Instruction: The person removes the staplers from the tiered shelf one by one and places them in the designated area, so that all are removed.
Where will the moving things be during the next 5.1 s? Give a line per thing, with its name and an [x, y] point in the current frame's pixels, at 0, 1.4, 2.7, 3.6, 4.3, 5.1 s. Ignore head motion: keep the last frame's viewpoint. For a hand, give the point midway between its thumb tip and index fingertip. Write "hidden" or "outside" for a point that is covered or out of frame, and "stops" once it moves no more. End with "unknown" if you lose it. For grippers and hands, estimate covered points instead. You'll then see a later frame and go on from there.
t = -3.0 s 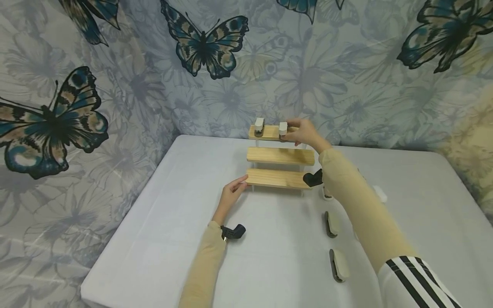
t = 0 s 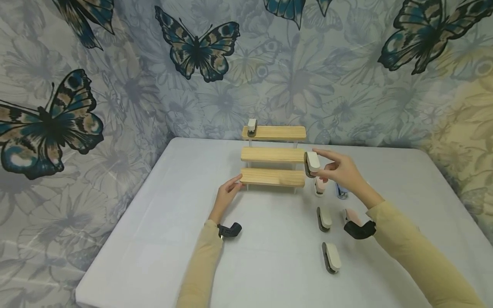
cream and gray stapler: [312, 163] [341, 202] [360, 247] [364, 256] [365, 259] [365, 261]
right hand: [322, 160] [352, 200] [371, 246] [372, 255] [372, 258] [371, 261]

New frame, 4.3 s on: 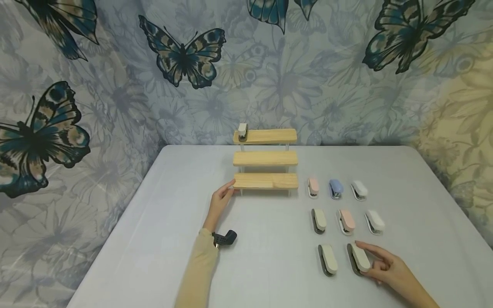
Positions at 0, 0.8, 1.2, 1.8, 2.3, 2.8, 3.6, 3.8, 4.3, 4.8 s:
right hand: [365, 257] [365, 260] [368, 258] [367, 218] [352, 192] [339, 175] [302, 149] [297, 146] [277, 137] [263, 131]

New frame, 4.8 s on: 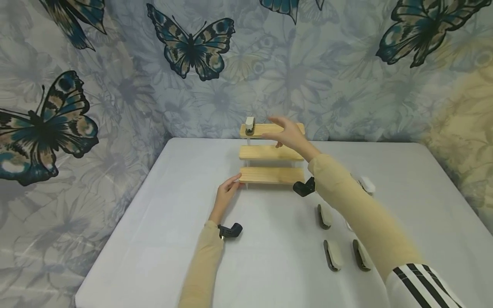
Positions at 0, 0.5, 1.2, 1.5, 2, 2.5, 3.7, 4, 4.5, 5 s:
cream and gray stapler: [250, 125] [250, 125] [250, 125] [249, 124] [250, 124] [252, 127] [269, 135] [273, 137] [275, 144] [280, 151]
right hand: [272, 125] [263, 121] [257, 122] [256, 123] [255, 123] [257, 126] [273, 134] [277, 136] [280, 143] [285, 150]

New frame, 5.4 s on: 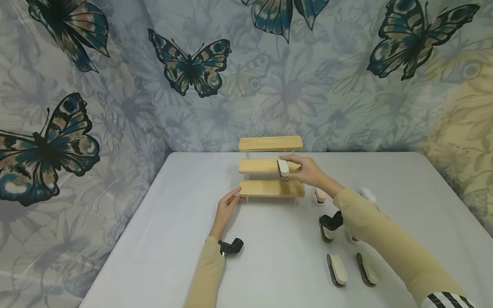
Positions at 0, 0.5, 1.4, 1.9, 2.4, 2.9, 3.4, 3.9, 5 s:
cream and gray stapler: [283, 169] [288, 176] [293, 191] [302, 199] [317, 204] [342, 219] [379, 235] [400, 248] [399, 265]
right hand: [288, 167] [293, 174] [299, 190] [308, 196] [323, 201] [349, 215] [386, 232] [409, 246] [407, 260]

